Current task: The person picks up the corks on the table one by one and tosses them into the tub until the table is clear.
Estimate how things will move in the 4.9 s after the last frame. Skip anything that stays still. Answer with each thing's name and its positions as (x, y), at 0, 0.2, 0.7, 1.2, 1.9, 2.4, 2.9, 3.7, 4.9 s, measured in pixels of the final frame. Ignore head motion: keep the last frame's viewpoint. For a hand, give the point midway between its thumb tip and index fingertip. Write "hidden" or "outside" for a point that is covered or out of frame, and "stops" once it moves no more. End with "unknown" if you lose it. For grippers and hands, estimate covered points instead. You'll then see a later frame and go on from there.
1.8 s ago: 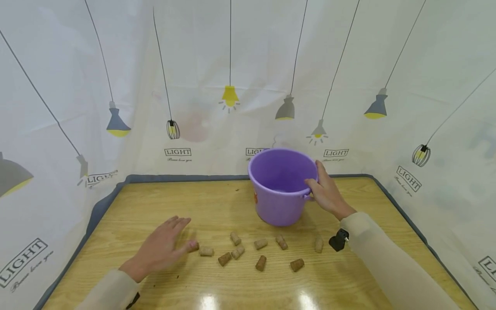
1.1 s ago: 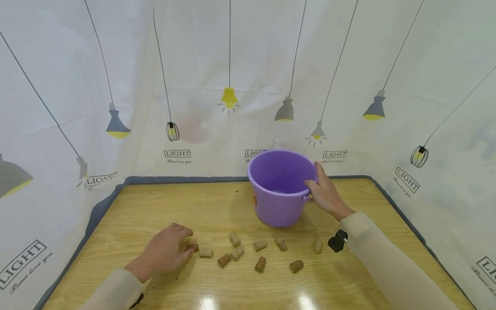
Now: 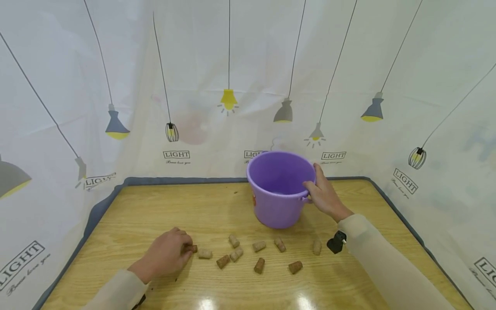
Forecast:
dark brown cork: (192, 249) (192, 248) (193, 248) (197, 241) (205, 231) (213, 222) (221, 213) (235, 197) (253, 182)
left hand: (196, 246) (196, 246) (197, 245) (201, 241) (209, 231) (216, 222) (224, 213) (237, 199) (255, 184)

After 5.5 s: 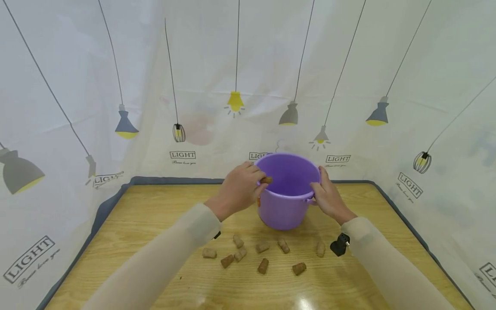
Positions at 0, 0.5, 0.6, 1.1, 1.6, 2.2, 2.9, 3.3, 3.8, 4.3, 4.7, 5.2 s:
left hand: (267, 181) (272, 179) (273, 179) (274, 180) (274, 176) (260, 174) (245, 180) (240, 186) (236, 194) (232, 202) (229, 209) (226, 215)

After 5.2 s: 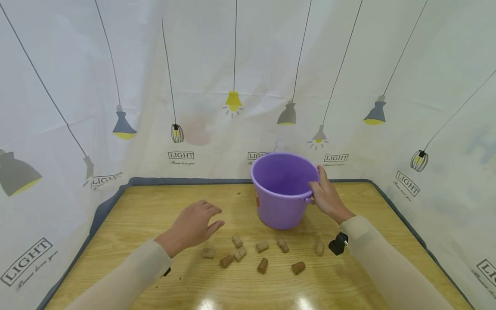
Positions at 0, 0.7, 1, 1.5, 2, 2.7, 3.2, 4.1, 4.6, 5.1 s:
light tan cork: (208, 253) (208, 253) (208, 253) (208, 253) (208, 253) (209, 253) (212, 250) (218, 242) (224, 233) (229, 225)
left hand: (225, 215) (218, 228) (217, 234) (214, 243) (213, 248) (209, 248) (212, 245) (219, 240) (226, 232) (232, 224)

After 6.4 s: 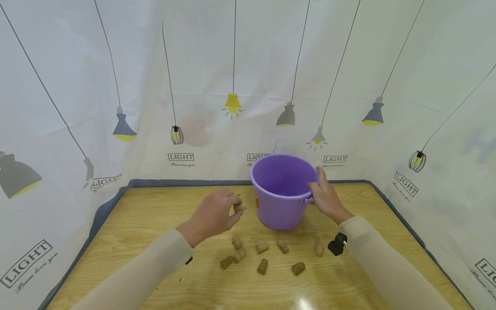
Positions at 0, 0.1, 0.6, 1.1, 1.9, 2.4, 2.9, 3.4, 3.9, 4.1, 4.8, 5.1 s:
light tan cork: (240, 208) (241, 206) (247, 199) (251, 194) (264, 186) (270, 184) (274, 181) (278, 182) hidden hidden hidden hidden
left hand: (241, 209) (242, 207) (247, 202) (253, 196) (264, 187) (270, 186) (274, 181) (278, 181) (275, 179) (273, 179) (264, 182) (260, 187)

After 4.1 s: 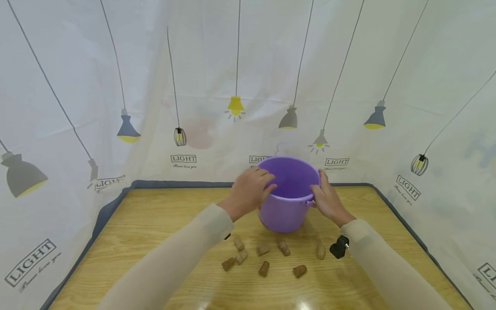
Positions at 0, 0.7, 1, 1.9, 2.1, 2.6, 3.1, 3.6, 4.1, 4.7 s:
left hand: (275, 181) (266, 184) (263, 189) (251, 199) (249, 202) (245, 208) (239, 215) (235, 227) (233, 239) (228, 254)

